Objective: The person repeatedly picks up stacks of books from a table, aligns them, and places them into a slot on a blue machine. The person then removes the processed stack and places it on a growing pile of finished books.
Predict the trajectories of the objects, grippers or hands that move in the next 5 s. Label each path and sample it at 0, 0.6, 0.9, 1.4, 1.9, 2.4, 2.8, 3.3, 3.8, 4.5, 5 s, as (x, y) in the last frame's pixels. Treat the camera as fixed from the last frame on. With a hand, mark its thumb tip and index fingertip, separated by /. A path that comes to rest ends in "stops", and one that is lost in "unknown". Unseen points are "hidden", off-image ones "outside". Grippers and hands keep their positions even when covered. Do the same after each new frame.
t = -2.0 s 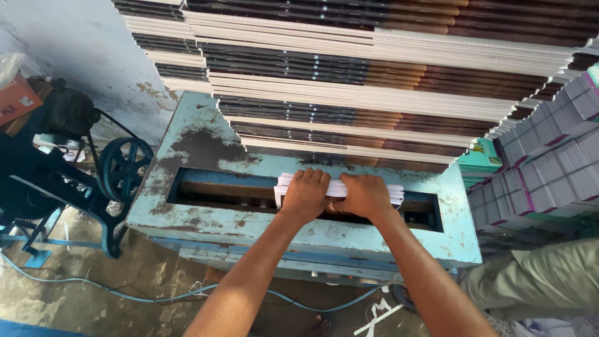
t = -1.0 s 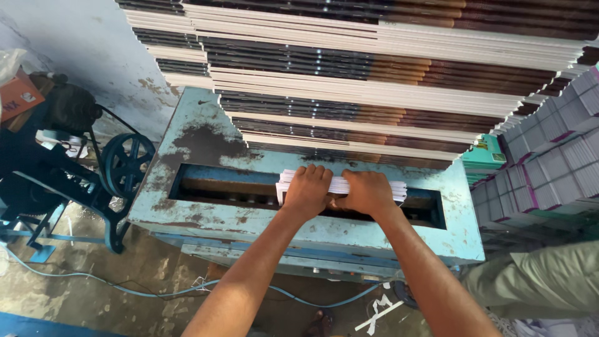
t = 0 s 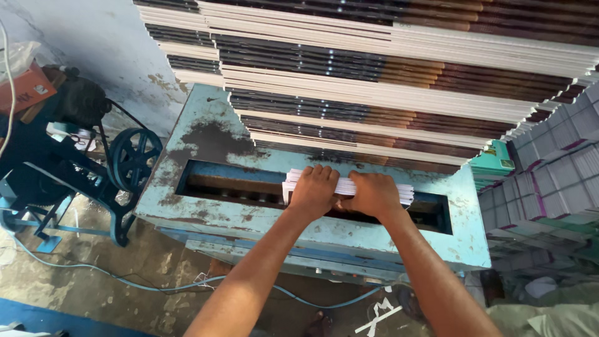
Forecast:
short stack of notebooks with blue face cover: (347, 189) (348, 190) (348, 190) (348, 190) (348, 190) (347, 190) (348, 190) (353, 193) (380, 212) (446, 240) (484, 249)
left hand: (336, 197)/(332, 180) (336, 198)/(333, 180) (338, 199)/(333, 181) (336, 199)/(333, 182) (336, 199)/(333, 181) (336, 199)/(333, 181) (335, 200)/(333, 182) (347, 209)/(337, 185) (350, 169)/(338, 179) (409, 207)/(408, 218) (445, 219)/(445, 227)
right hand: (340, 206)/(355, 187) (339, 206)/(356, 187) (341, 206)/(355, 184) (341, 208)/(353, 184) (340, 208)/(354, 187) (340, 207)/(354, 188) (340, 207)/(354, 187) (345, 208)/(353, 184) (393, 220)/(385, 193) (508, 251)/(506, 213) (583, 231)/(595, 209)

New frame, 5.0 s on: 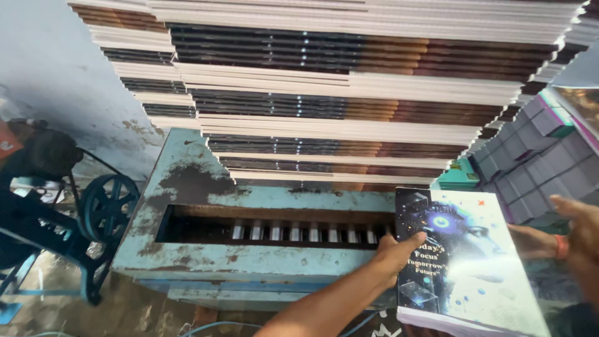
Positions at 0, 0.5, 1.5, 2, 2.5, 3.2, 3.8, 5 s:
short stack of notebooks with blue face cover: (461, 262) (475, 262) hidden hidden hidden hidden hidden hidden
long stack of uncut notebooks with blue and brown covers: hidden outside outside outside outside (346, 41) (337, 192) (389, 216)
left hand: (423, 237)/(424, 245) (443, 241)/(440, 250) (352, 163)/(356, 158) outside outside (125, 66)/(143, 56) (218, 218)/(218, 201) (322, 232)/(317, 190)
right hand: (543, 236)/(550, 216) (562, 30)/outside outside outside/(576, 12) outside/(550, 1) (562, 71)/(542, 70) (441, 216)/(441, 207) (490, 229)/(490, 219)

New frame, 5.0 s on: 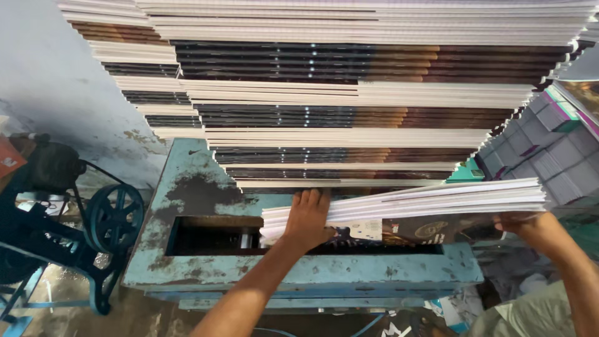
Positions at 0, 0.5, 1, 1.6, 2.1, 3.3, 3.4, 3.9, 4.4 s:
long stack of uncut notebooks with blue and brown covers: (398, 215) (396, 217) (368, 217) (312, 214) (280, 225) (297, 226) (307, 226) (314, 222) (311, 221)
left hand: (332, 236)/(325, 193) (332, 231)/(323, 210) (309, 230)/(301, 208) (257, 225)/(252, 204) (235, 233)/(235, 210) (183, 239)/(179, 201) (194, 241)/(190, 202) (230, 234)/(220, 186) (272, 234)/(259, 202)
right hand: (501, 225)/(500, 215) (497, 229)/(496, 219) (472, 228)/(469, 219) (416, 227)/(412, 222) (345, 249)/(358, 188) (405, 246)/(404, 205) (414, 246)/(413, 207) (398, 241)/(402, 196) (375, 236)/(382, 208)

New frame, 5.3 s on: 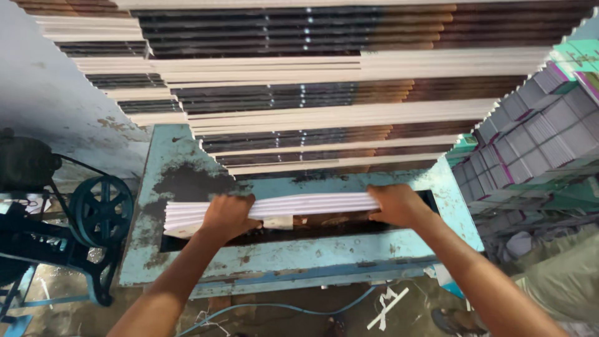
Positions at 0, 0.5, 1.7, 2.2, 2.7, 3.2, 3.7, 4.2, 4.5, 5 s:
left hand: (260, 225)/(248, 206) (291, 226)/(284, 177) (308, 223)/(294, 203) stops
right hand: (372, 218)/(374, 197) (379, 213)/(383, 193) (336, 288)/(326, 288) (332, 287)/(320, 283) (320, 258)/(313, 253) (318, 227)/(322, 193) (320, 228)/(316, 181) (320, 224)/(327, 201) stops

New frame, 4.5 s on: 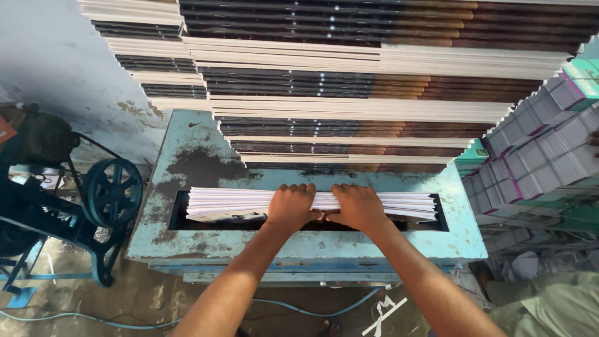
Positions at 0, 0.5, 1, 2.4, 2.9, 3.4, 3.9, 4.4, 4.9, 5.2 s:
left hand: (320, 218)/(306, 198) (320, 218)/(307, 198) (320, 218)/(307, 198) (305, 218)/(279, 196) stops

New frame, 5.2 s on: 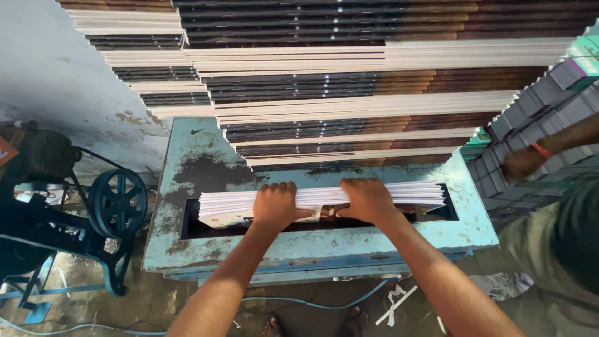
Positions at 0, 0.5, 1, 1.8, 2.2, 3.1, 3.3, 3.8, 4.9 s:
long stack of uncut notebooks with blue and brown covers: (321, 203) (322, 202) (321, 202) (321, 202) (322, 203) (322, 203) (322, 203) (322, 203) (334, 200)
left hand: (314, 216)/(287, 195) (314, 216)/(287, 196) (313, 217)/(286, 196) (314, 217)/(287, 196) (313, 217)/(287, 196) (314, 218)/(287, 198) (314, 218)/(287, 197) (313, 216)/(288, 196) (304, 222)/(273, 196)
right hand: (339, 216)/(347, 191) (339, 215)/(346, 191) (338, 216)/(346, 191) (338, 216)/(346, 191) (339, 216)/(347, 191) (340, 216)/(347, 193) (340, 216)/(348, 193) (339, 219)/(348, 192) (329, 213)/(330, 191)

